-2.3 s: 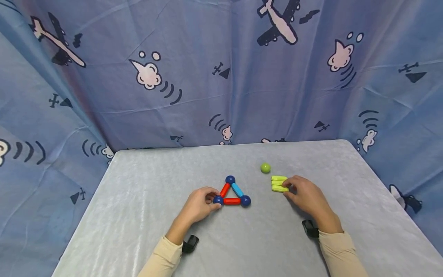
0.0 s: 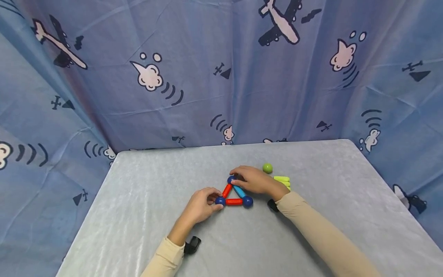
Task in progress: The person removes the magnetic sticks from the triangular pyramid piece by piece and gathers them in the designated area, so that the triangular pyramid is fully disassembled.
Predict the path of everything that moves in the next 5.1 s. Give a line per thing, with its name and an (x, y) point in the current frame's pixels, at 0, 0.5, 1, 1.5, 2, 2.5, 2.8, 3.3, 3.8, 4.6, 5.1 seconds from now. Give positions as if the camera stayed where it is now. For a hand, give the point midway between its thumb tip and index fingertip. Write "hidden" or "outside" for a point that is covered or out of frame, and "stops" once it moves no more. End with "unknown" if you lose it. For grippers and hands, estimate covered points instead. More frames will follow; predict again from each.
dark blue magnetic ball: (232, 181) (232, 180) (233, 178) (235, 177) (247, 166) (262, 163) (269, 162) (279, 164) (278, 167) stops
right hand: (238, 179) (236, 181) (237, 179) (239, 178) (251, 168) (266, 164) (274, 161) (284, 163) (283, 167) (282, 167) (283, 163)

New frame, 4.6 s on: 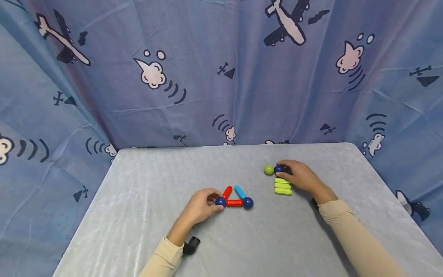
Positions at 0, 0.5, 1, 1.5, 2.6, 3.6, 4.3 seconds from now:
right hand: (284, 169) (285, 165) (274, 174) (252, 189) (240, 189) (247, 196) (248, 195)

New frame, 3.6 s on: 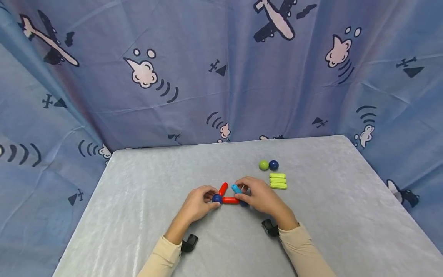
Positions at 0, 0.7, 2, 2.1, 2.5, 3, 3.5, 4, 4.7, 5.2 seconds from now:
light blue magnetic stick: (237, 190) (239, 188) (245, 183) (246, 184) (246, 183) (250, 180) (259, 178) (281, 167) (290, 161) (290, 159)
right hand: (242, 191) (244, 190) (249, 187) (251, 186) (249, 185) (256, 182) (265, 178) (288, 168) (296, 163) (297, 161)

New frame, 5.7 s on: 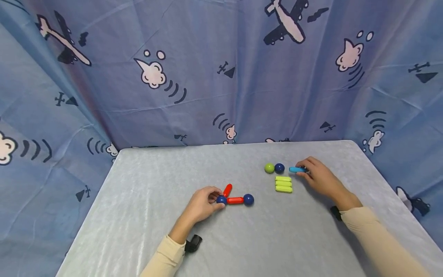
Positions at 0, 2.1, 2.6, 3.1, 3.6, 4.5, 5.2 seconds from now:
light blue magnetic stick: (298, 169) (284, 195) stops
right hand: (304, 171) (292, 196) (293, 196) (293, 194) (269, 191) (237, 187) (238, 191)

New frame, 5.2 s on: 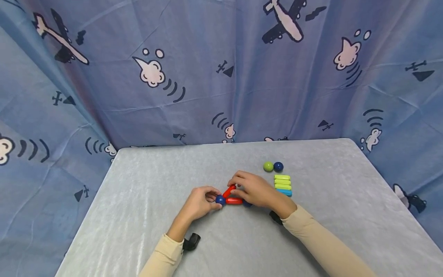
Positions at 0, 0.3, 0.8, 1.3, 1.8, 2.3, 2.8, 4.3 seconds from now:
red magnetic stick: (229, 192) (231, 193) (233, 195) (235, 194) (242, 191) (261, 193) (281, 196) (283, 198)
right hand: (237, 190) (240, 193) (244, 196) (245, 194) (251, 192) (270, 195) (290, 197) (293, 200)

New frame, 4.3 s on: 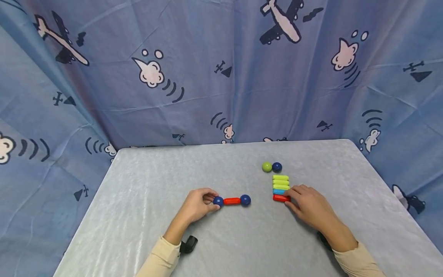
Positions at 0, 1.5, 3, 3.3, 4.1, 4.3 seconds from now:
right hand: (292, 200) (254, 199) (252, 202) stops

